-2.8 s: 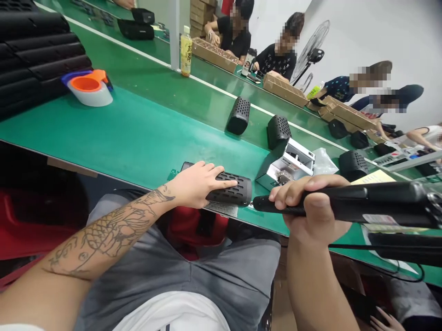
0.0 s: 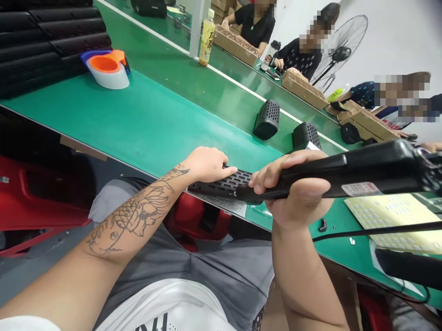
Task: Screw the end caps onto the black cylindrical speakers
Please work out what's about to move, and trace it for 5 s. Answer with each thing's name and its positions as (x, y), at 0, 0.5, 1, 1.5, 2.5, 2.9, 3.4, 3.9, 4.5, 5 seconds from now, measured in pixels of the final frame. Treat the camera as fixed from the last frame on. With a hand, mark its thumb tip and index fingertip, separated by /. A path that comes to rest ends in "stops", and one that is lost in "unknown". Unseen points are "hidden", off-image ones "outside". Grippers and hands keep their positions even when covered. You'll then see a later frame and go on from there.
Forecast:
black corded electric screwdriver: (331, 176) (298, 164) (298, 170) (355, 175) (270, 156) (252, 154) (324, 158) (358, 176) outside (356, 196)
right hand: (299, 187)/(280, 171) (267, 170)/(259, 168) (274, 175)/(266, 170) (349, 154)/(345, 165) (228, 149)/(236, 154) (197, 168)/(217, 167) (287, 140)/(279, 151) (362, 153)/(348, 166) outside/(417, 196) (331, 182)/(321, 183)

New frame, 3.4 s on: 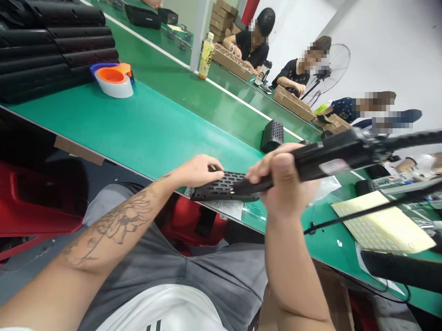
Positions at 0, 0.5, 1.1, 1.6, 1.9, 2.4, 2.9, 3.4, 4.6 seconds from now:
black perforated speaker: (224, 187) (218, 194) (220, 186) (221, 186) (222, 185) (222, 185) (222, 185) (222, 185) (222, 189)
black corded electric screwdriver: (304, 165) (338, 181) (395, 212) (331, 196) (318, 192) (318, 191) (311, 193) (340, 179) (286, 173)
left hand: (216, 182)/(222, 174) (206, 241)/(219, 227) (222, 202)/(243, 180) (227, 203)/(246, 179) (227, 203)/(247, 179) (227, 202)/(246, 179) (227, 203)/(246, 179) (230, 204)/(244, 178) (232, 171)/(228, 161)
right hand: (276, 150)/(270, 158) (340, 161)/(331, 172) (418, 194)/(378, 196) (312, 184)/(305, 186) (294, 181)/(291, 188) (293, 190)/(292, 187) (286, 194)/(285, 191) (337, 159)/(331, 170) (260, 165)/(260, 172)

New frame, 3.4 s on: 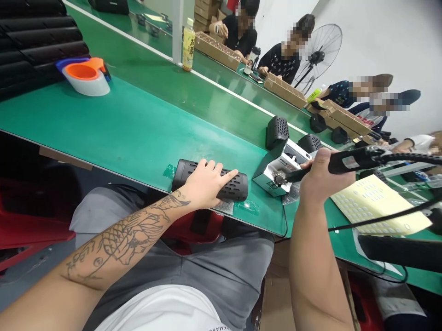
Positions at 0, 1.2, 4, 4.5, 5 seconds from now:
black perforated speaker: (211, 181) (206, 186) hidden (193, 184) (206, 182)
black corded electric screwdriver: (330, 165) (261, 161) (207, 152) (240, 143) (253, 166)
left hand: (220, 199)/(234, 172) (220, 165)/(216, 155) unknown
right hand: (325, 143)/(320, 156) (230, 154)/(238, 163) (153, 161)/(183, 160) (204, 149)/(216, 152) (286, 155)/(256, 149)

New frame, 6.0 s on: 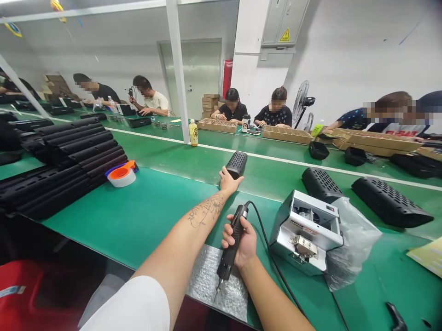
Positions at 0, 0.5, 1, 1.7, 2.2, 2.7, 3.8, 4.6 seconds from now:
black perforated speaker: (236, 165) (237, 179) stops
black corded electric screwdriver: (232, 243) (234, 238) (237, 236) stops
left hand: (241, 179)/(225, 166) (147, 201)/(140, 192) (129, 203)/(126, 193) (116, 210)/(110, 197) (113, 210)/(102, 195) (107, 209)/(91, 195) (107, 210)/(95, 198) (118, 215)/(111, 203)

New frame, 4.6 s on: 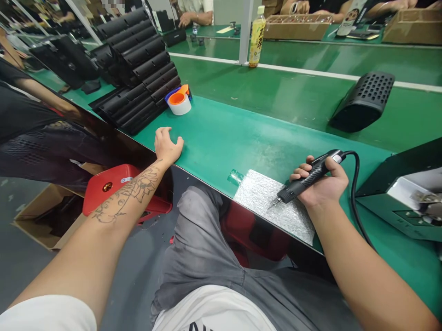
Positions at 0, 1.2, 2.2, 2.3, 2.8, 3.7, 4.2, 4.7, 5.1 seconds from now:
left hand: (181, 141)/(174, 130) (247, 192)/(243, 214) (268, 212)/(264, 227) (268, 212)/(263, 227) (306, 235)/(301, 260) (308, 227)/(311, 258) (314, 236)/(307, 257) (254, 196)/(254, 222) (242, 187)/(246, 215)
right hand: (324, 159)/(311, 159) (327, 152)/(316, 158) (328, 154)/(316, 158) (328, 156)/(316, 158) (343, 150)/(329, 154) (340, 148)/(326, 154) (338, 149)/(324, 155) (335, 151)/(322, 156) (332, 151)/(320, 157)

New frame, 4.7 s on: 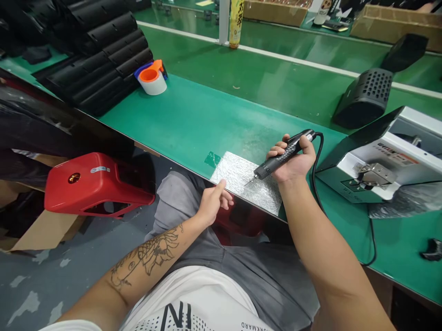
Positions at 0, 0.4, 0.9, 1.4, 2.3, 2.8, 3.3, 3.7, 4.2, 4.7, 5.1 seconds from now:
left hand: (229, 176)/(230, 201) (219, 168)/(223, 196) (228, 178)/(230, 202) (239, 176)/(237, 203) (227, 168)/(229, 152) (220, 167)/(224, 166) (227, 176)/(234, 152) (218, 158)/(224, 148) (215, 179)/(224, 173) (223, 178)/(228, 176) (213, 190)/(225, 189)
right hand: (301, 132)/(291, 137) (299, 132)/(289, 138) (299, 135)/(289, 137) (300, 134)/(290, 137) (310, 133)/(296, 135) (312, 132)/(299, 135) (311, 135)/(299, 135) (311, 132)/(299, 135) (310, 132)/(297, 136) (308, 135)/(296, 136) (308, 137)/(298, 136)

